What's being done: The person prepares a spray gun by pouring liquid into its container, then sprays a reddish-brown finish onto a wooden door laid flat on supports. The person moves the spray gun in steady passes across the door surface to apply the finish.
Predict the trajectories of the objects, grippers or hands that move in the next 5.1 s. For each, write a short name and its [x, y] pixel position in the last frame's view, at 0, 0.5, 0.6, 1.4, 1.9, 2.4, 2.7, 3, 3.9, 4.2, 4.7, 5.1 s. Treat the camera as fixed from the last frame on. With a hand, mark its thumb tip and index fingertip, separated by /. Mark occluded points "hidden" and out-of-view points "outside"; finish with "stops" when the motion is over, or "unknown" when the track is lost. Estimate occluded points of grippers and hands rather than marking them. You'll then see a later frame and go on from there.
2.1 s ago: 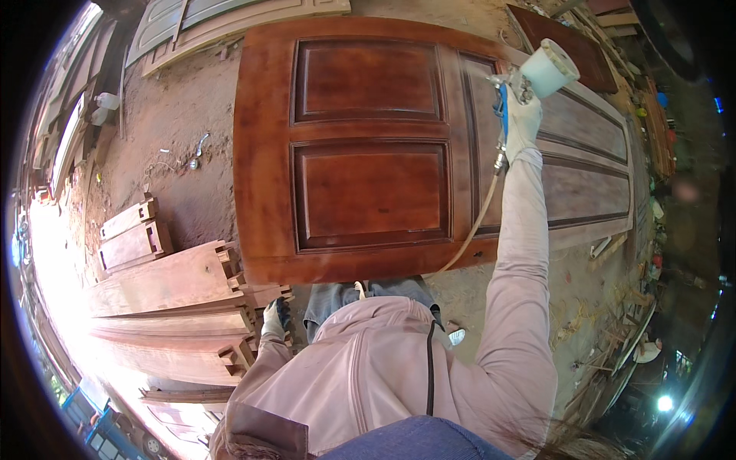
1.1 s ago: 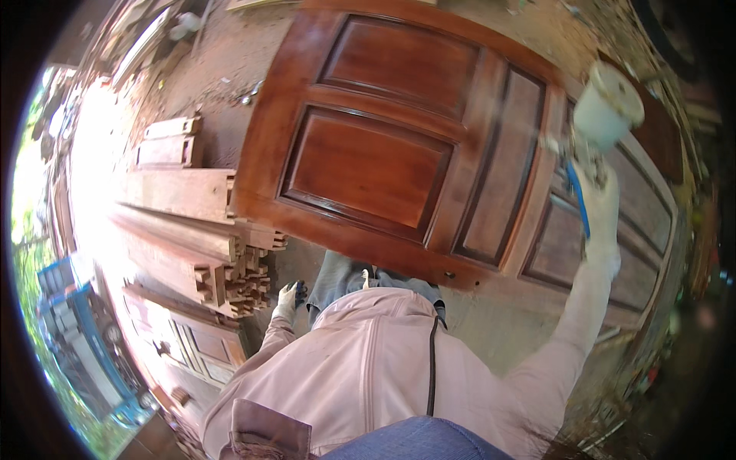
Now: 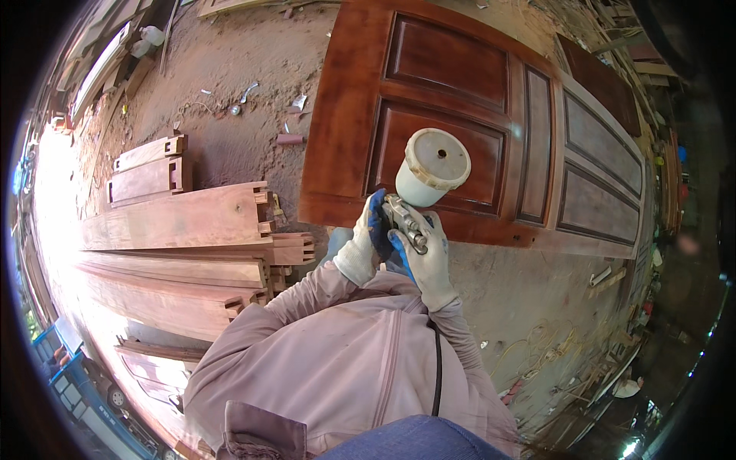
spray gun with white cup: [414, 200] [435, 217] [440, 221] [534, 315] [634, 278] [665, 189] [592, 203] [608, 168] [609, 134] [606, 165] [605, 96] [601, 107]
translucent yellowish air hose: [499, 278] [446, 323] [450, 325] [493, 376] [567, 314] [596, 283] [596, 281] [609, 262] [614, 246] [614, 249] [618, 214] [617, 213]
left hand: [377, 195]/[399, 196] [404, 206]/[416, 210] [413, 209]/[423, 216] [527, 290]/[529, 292] [550, 326]/[544, 327] [510, 289]/[499, 287] [538, 298]/[529, 300] [553, 290]/[544, 289] [557, 274]/[549, 275] [555, 268]/[547, 268] [559, 260]/[550, 257] [556, 257]/[547, 252]
right hand: [401, 232]/[411, 205] [445, 245]/[450, 236] [450, 250]/[455, 242] [515, 320]/[537, 310] [624, 282]/[624, 272] [661, 213]/[661, 197] [597, 222]/[593, 208] [605, 185]/[601, 174] [605, 153]/[601, 142] [610, 181]/[605, 167] [602, 109]/[597, 102] [606, 124]/[599, 109]

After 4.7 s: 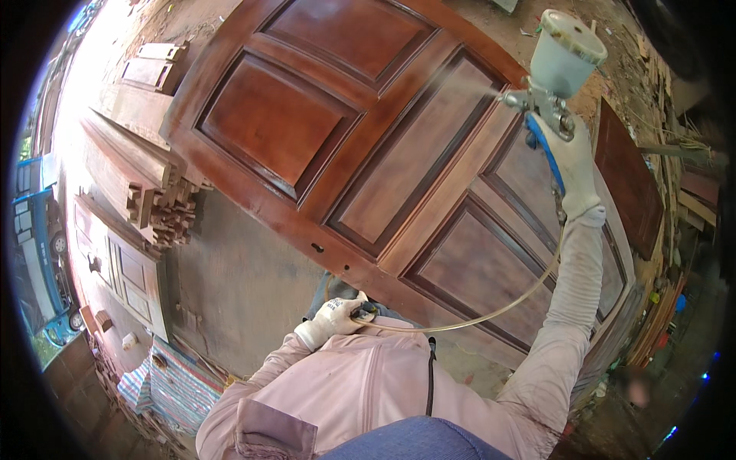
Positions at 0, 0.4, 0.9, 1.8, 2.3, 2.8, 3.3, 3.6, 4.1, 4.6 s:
spray gun with white cup: [547, 98] [520, 106] [562, 45] [404, 83] [365, 114] [251, 28] [393, 224] [434, 297] [432, 262] [488, 253]
translucent yellowish air hose: [488, 316] [487, 314] [497, 271] [372, 320] [242, 305] [200, 276] [233, 318] [279, 368] [410, 367] [438, 367]
left hand: [371, 319]/[369, 309] [372, 313]/[371, 301] [372, 309]/[367, 295] [307, 293]/[304, 288] [225, 262]/[230, 256] [208, 247]/[212, 242] [219, 241]/[223, 237] [253, 267]/[258, 258] [340, 321]/[339, 312] [358, 328]/[356, 321]
right hand: [532, 116]/[530, 107] [519, 137]/[516, 110] [539, 62]/[546, 52] [386, 99]/[392, 80] [337, 126]/[354, 119] [233, 39]/[248, 31] [355, 229]/[379, 217] [396, 311]/[417, 296] [431, 294]/[429, 261] [483, 286]/[483, 258]

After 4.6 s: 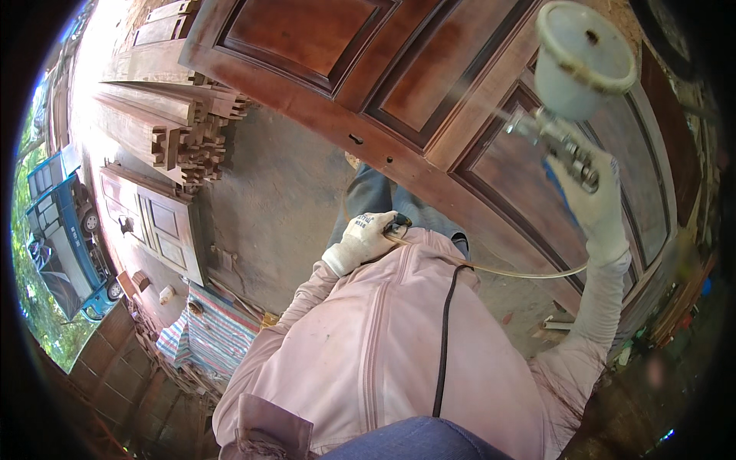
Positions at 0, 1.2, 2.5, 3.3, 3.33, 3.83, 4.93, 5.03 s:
spray gun with white cup: [559, 120] [616, 78] [623, 7] [640, 141] [639, 150] [621, 141] [659, 46] [662, 53]
translucent yellowish air hose: [501, 274] [559, 254] [577, 199] [575, 272] [574, 275] [574, 273] [600, 221] [596, 227]
left hand: [404, 231]/[401, 224] [438, 239]/[430, 229] [442, 238]/[442, 220] [457, 252]/[462, 244] [457, 253]/[462, 245] [469, 253]/[474, 244] [473, 248]/[477, 239] [472, 247]/[477, 237]
right hand: [557, 160]/[554, 126] [608, 103]/[605, 82] [612, 14]/[612, 9] [636, 169]/[636, 138] [632, 182]/[634, 148] [618, 175]/[615, 145] [650, 52]/[654, 47] [651, 58]/[654, 51]

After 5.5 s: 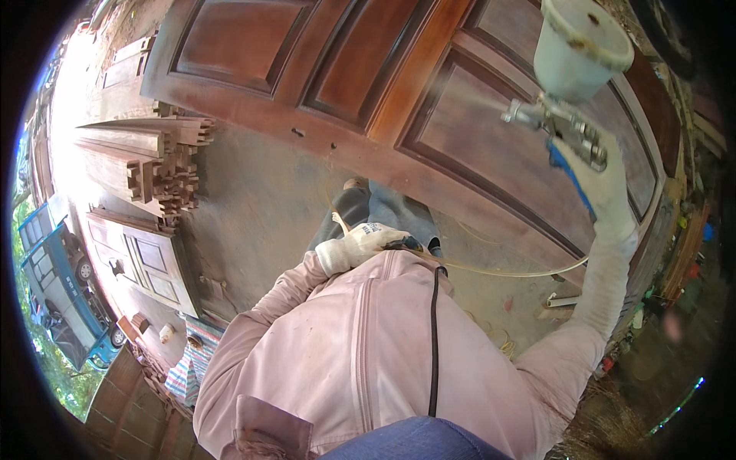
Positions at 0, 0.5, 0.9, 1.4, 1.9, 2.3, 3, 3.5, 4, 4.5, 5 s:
spray gun with white cup: [559, 103] [572, 156] [494, 248] [558, 326] [326, 212] [136, 111] [314, 228] [482, 340] [232, 208] [116, 118] [114, 96]
translucent yellowish air hose: [506, 274] [458, 323] [438, 356] [433, 386] [312, 351] [221, 300] [282, 348] [330, 370] [249, 330] [163, 269] [140, 230]
left hand: [401, 257]/[409, 244] [374, 295]/[387, 283] [369, 302]/[377, 292] [365, 320]/[372, 312] [267, 296]/[272, 288] [227, 282]/[229, 273] [244, 292]/[250, 287] [276, 311]/[284, 304] [222, 276]/[230, 269] [169, 243]/[173, 237] [158, 213]/[166, 206]
right hand: [556, 147]/[553, 112] [542, 186]/[554, 158] [475, 270]/[478, 255] [536, 327]/[551, 323] [308, 227]/[325, 210] [129, 125]/[134, 109] [298, 238]/[314, 227] [458, 329]/[478, 327] [225, 225]/[237, 206] [116, 135]/[124, 119] [111, 121]/[122, 98]

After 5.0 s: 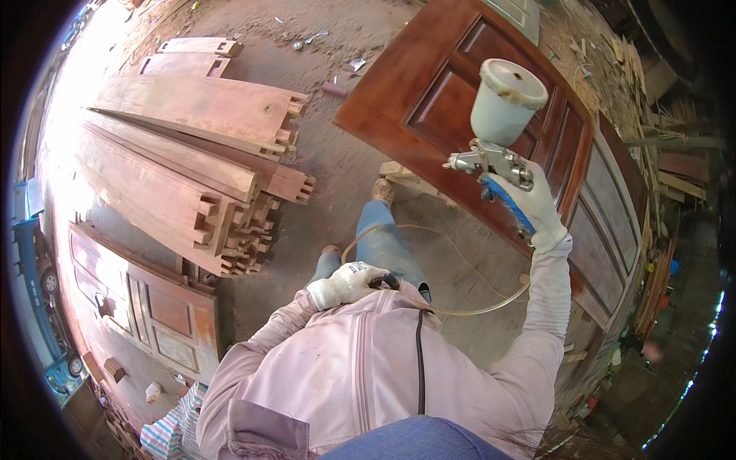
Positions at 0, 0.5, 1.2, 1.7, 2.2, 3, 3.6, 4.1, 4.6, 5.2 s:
spray gun with white cup: [490, 147] [525, 54] [505, 40] outside [536, 41] [547, 90] [542, 326] [579, 364] [582, 365] [600, 363]
translucent yellowish air hose: [471, 313] [529, 208] [536, 180] [544, 113] [572, 149] [543, 224] [458, 387] [504, 394] [529, 378] [558, 372]
left hand: [386, 292]/[393, 284] [432, 227]/[437, 223] [445, 212]/[445, 211] [478, 173]/[475, 174] [486, 182]/[484, 186] [443, 227]/[438, 221] [426, 312]/[429, 309] [477, 344]/[477, 340] [511, 354]/[511, 351] [546, 348]/[544, 345]
right hand: [487, 177]/[484, 155] [520, 73]/[515, 53] [508, 55]/[499, 43] outside [548, 54]/[539, 46] [552, 112]/[539, 90] [526, 343]/[539, 323] [573, 361]/[575, 360] [576, 369]/[577, 363] [596, 360]/[593, 361]

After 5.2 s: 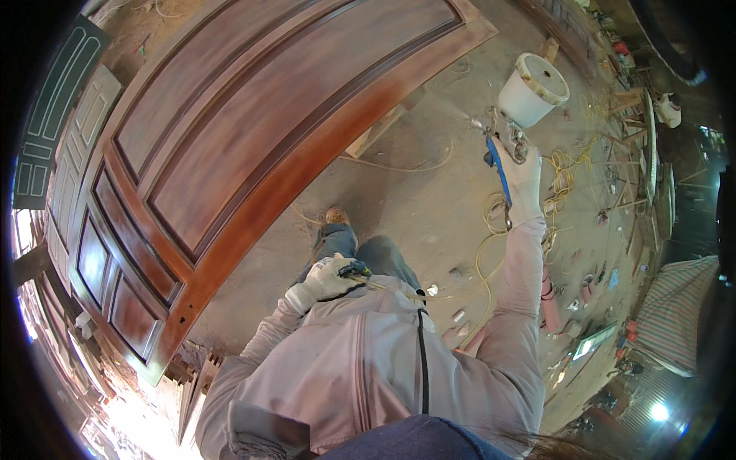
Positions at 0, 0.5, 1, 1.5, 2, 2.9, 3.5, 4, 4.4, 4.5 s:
spray gun with white cup: [513, 124] [556, 56] [542, 73] [383, 149] [444, 73] [554, 53] [570, 77] [462, 119] [408, 128] [411, 131]
translucent yellowish air hose: [409, 294] [526, 190] [529, 210] [436, 261] [485, 234] [539, 180] [517, 201] [485, 236] [459, 248] [465, 243]
left hand: [361, 280]/[362, 272] [433, 219]/[433, 212] [457, 220]/[454, 216] [403, 267]/[385, 256] [408, 251]/[399, 242] [466, 193]/[463, 184] [450, 192]/[444, 188] [461, 179]/[455, 167] [444, 203]/[442, 200] [449, 204]/[442, 195]
right hand: [492, 140]/[496, 138] [543, 62]/[547, 59] [536, 91]/[538, 79] [399, 181]/[379, 161] [447, 98]/[445, 84] [547, 63]/[549, 59] [560, 85]/[562, 80] [464, 145]/[451, 129] [413, 160]/[405, 146] [414, 164]/[405, 146]

